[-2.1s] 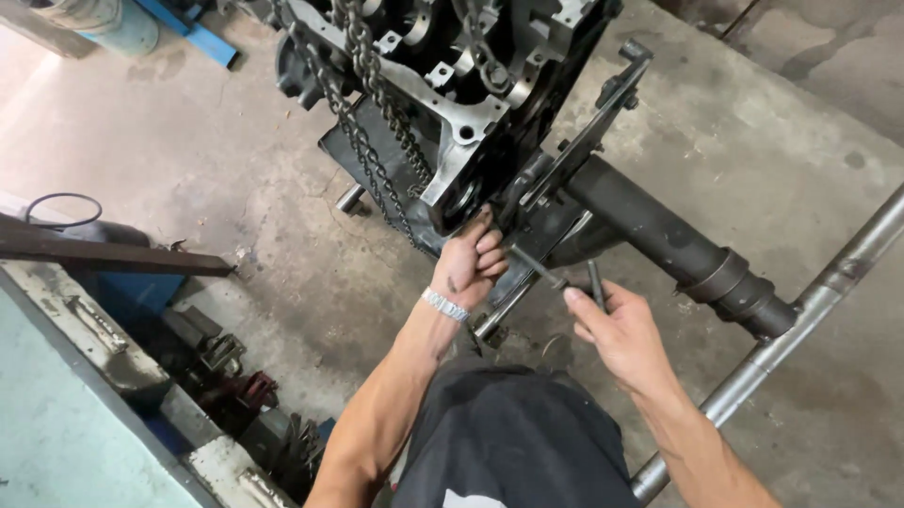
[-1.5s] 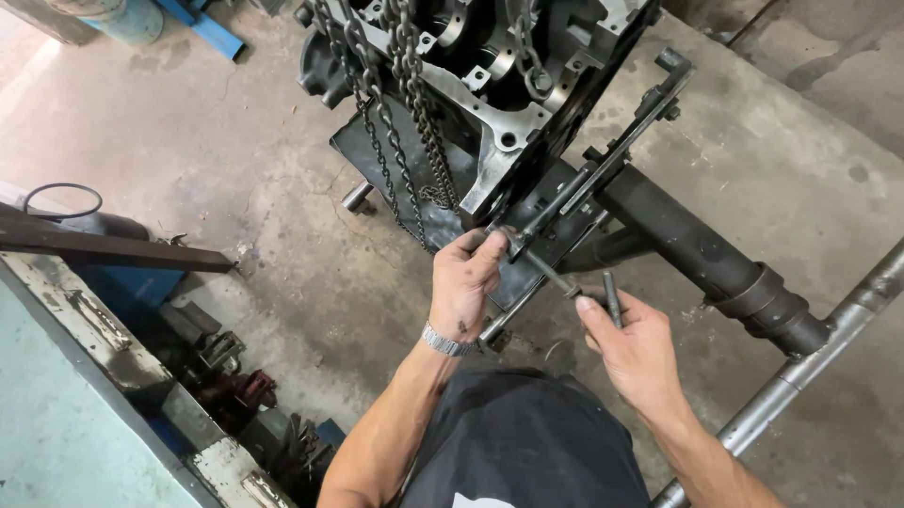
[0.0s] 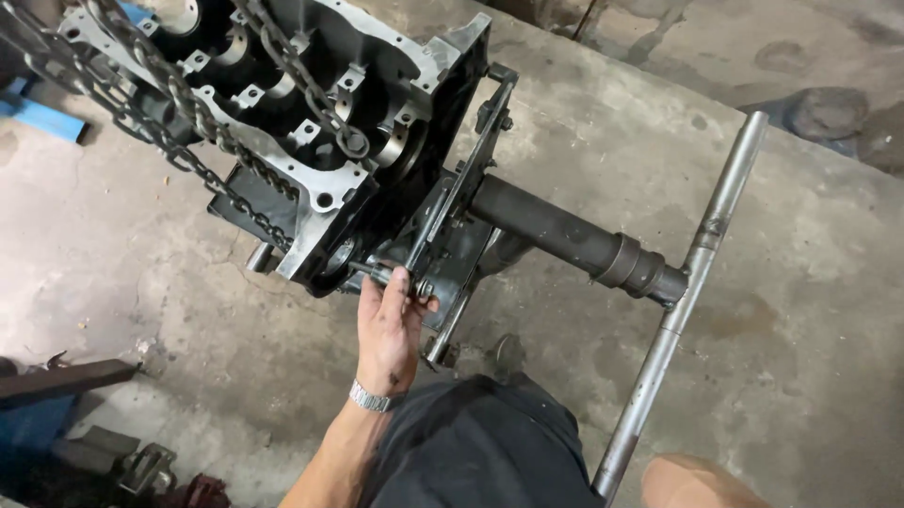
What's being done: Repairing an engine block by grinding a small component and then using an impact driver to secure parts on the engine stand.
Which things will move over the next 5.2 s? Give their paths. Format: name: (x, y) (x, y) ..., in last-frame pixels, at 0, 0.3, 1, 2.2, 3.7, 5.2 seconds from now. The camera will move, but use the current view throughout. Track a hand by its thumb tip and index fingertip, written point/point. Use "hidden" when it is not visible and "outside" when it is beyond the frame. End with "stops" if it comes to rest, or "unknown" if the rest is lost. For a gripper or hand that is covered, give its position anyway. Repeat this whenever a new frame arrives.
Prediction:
bare engine block: (290, 106) (290, 106) (290, 106) (290, 106) (282, 87) (287, 113)
engine stand mounting head with T-handle: (537, 223) (534, 219) (536, 229) (512, 245) (538, 223) (518, 233)
long steel bolt: (395, 279) (394, 280) (397, 284) (379, 283) (377, 271) (386, 269)
long steel bolt: hidden hidden hidden (442, 285) (417, 272) (430, 273)
left hand: (399, 273)/(399, 275) (395, 272)/(396, 274) (400, 275)/(400, 280) (393, 282)/(390, 281) (350, 255)/(355, 267) (331, 255)/(331, 235)

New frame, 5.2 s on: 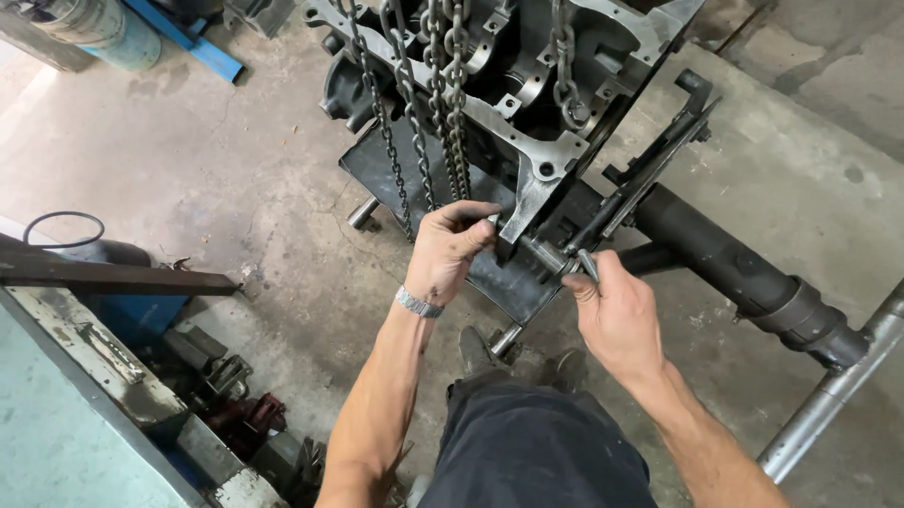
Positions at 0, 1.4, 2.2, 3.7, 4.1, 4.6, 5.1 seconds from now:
bare engine block: (501, 85) (500, 82) (508, 67) (510, 71) (504, 59) (506, 37) (477, 37)
engine stand mounting head with T-handle: (703, 247) (699, 247) (720, 247) (715, 252) (722, 244) (696, 220) (656, 210)
long steel bolt: (544, 253) (546, 258) (549, 254) (548, 255) (549, 250) (507, 227) (498, 211)
long steel bolt: (589, 267) (599, 284) (589, 276) (590, 279) (587, 269) (539, 242) (535, 222)
left hand: (496, 227)/(494, 209) (487, 206)/(498, 215) (495, 213)/(500, 214) (499, 208)/(503, 225) (511, 207)/(497, 238) (466, 186)/(460, 219) (451, 164)/(450, 191)
right hand: (569, 280)/(585, 282) (577, 272)/(580, 276) (571, 272)/(578, 274) (567, 274)/(576, 267) (566, 268)/(573, 259) (525, 246)/(532, 245) (512, 226)/(522, 223)

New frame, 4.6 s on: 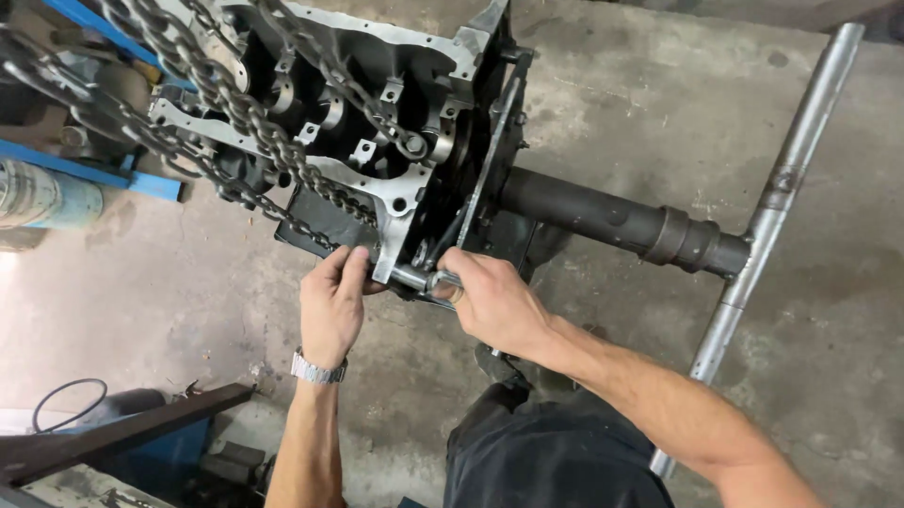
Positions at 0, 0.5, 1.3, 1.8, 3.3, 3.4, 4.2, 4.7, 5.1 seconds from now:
bare engine block: (339, 113) (318, 120) (329, 131) (332, 127) (329, 124) (316, 122) (338, 127) (348, 130) (370, 170)
engine stand mounting head with T-handle: (576, 206) (554, 205) (570, 207) stops
long steel bolt: (412, 278) (405, 263) (420, 275) (423, 277) (427, 274) stops
long steel bolt: (448, 279) (439, 261) (459, 284) (463, 289) (466, 285) (468, 287) (469, 286) (461, 299) (473, 279)
left hand: (365, 253)/(373, 284) (346, 237)/(360, 259) (354, 250)/(373, 255) (366, 258)/(379, 260) (360, 256)/(369, 267) (361, 271)/(367, 238) (367, 260)/(377, 250) (380, 247)/(382, 274) (373, 264)/(386, 259)
right hand: (435, 289)/(443, 285) (418, 274)/(429, 266) (438, 283)/(446, 302) (443, 282)/(448, 293) (447, 285)/(453, 293) (446, 285)/(451, 292) (448, 284)/(451, 292) (446, 293)/(457, 279) (450, 277)/(453, 289)

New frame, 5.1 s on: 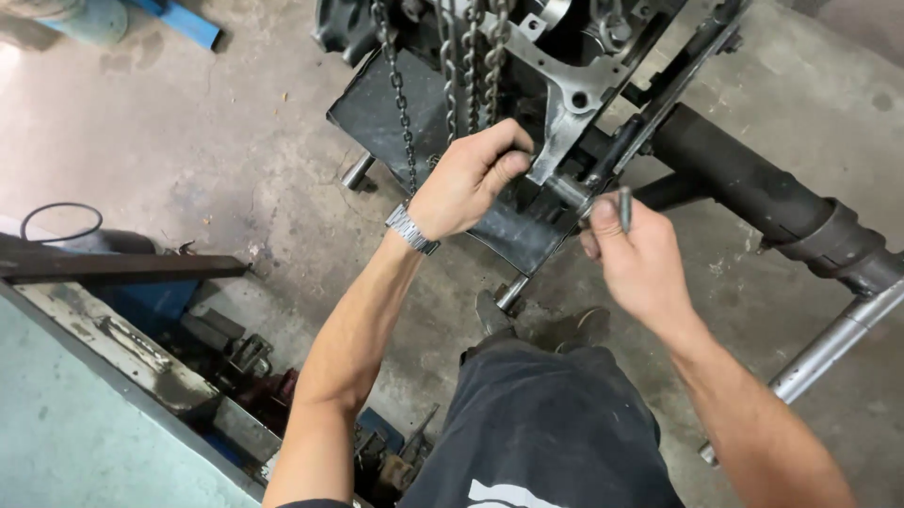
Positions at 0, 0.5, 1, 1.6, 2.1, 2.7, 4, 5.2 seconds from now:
bare engine block: (523, 49) (532, 88) (532, 88) (532, 88) (532, 88) (532, 88) (532, 88) outside
engine stand mounting head with T-handle: (734, 169) (732, 172) (732, 172) (732, 172) (732, 172) (732, 172) (810, 150) (826, 126)
long steel bolt: (624, 209) (716, 273) outside outside outside outside outside outside
left hand: (529, 155)/(533, 155) (482, 218)/(480, 220) (562, 225)/(551, 209) (617, 319)/(605, 310) (684, 240)/(671, 238) (875, 188)/(841, 198) outside outside
right hand: (600, 199)/(588, 215) (685, 270)/(657, 285) outside/(903, 425) outside outside outside outside outside

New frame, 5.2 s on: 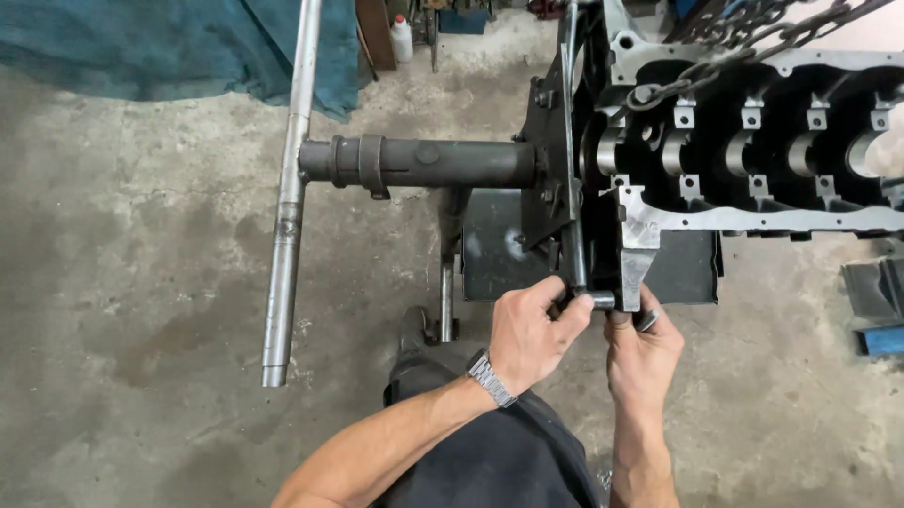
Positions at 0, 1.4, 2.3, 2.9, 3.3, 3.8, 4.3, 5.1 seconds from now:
bare engine block: (749, 148) (741, 180) (741, 180) (737, 188) (754, 162) stops
engine stand mounting head with T-handle: (455, 164) (457, 159) (471, 156) (478, 162) stops
long steel bolt: (646, 320) (551, 368) (541, 310) (574, 304) (576, 300) (585, 295) (582, 291) (581, 303)
left hand: (584, 301)/(556, 326) (569, 282)/(551, 294) (540, 297)/(566, 282) (568, 301)/(555, 282) (594, 305)/(568, 297) (649, 324)/(582, 293) (595, 312)/(573, 296) (588, 312)/(571, 298)
right hand: (611, 303)/(620, 285) (565, 353)/(533, 364) (551, 320)/(544, 322) (629, 318)/(626, 292) (658, 323)/(648, 309) (671, 311)/(668, 282) (656, 311)/(657, 293) (692, 306)/(651, 323)

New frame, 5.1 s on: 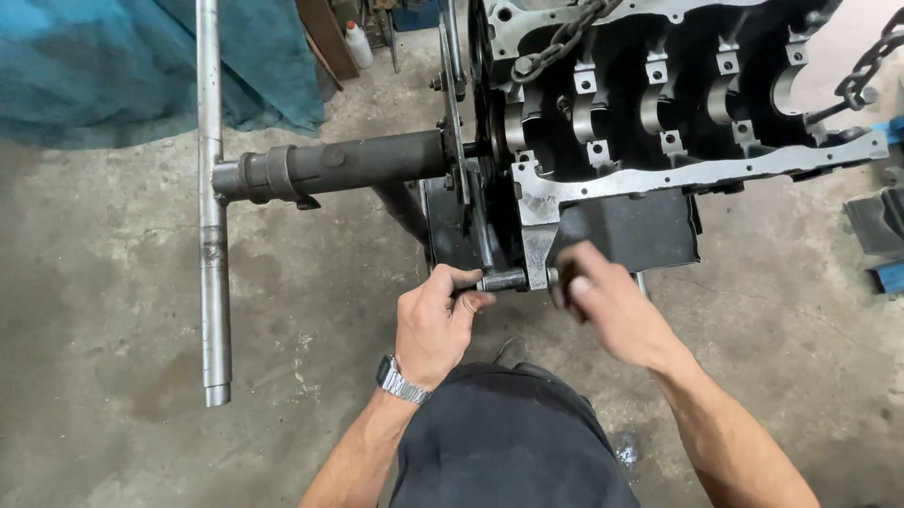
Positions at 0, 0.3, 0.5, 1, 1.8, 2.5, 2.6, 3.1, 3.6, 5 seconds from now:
bare engine block: (678, 113) (678, 113) (678, 113) (678, 113) (678, 113) (674, 95) (671, 96) (654, 111) (599, 128) (599, 128)
engine stand mounting head with T-handle: (367, 159) (367, 159) (367, 159) (367, 159) (367, 159) (367, 159) (367, 159) (372, 159) (362, 159) (324, 148)
left hand: (493, 291)/(479, 279) (495, 293)/(480, 278) (493, 290)/(479, 278) (468, 261)/(472, 299) (490, 273)/(468, 301) (427, 41)/outside (441, 3)/outside outside outside (419, 57)/(417, 28)
right hand: (588, 270)/(562, 292) (558, 289)/(560, 314) (558, 268)/(553, 299) (551, 261)/(555, 302) (555, 263)/(541, 292) (486, 294)/(550, 237) (497, 293)/(545, 239) (505, 291)/(539, 254) (444, 321)/(492, 307) (417, 54)/(396, 43)

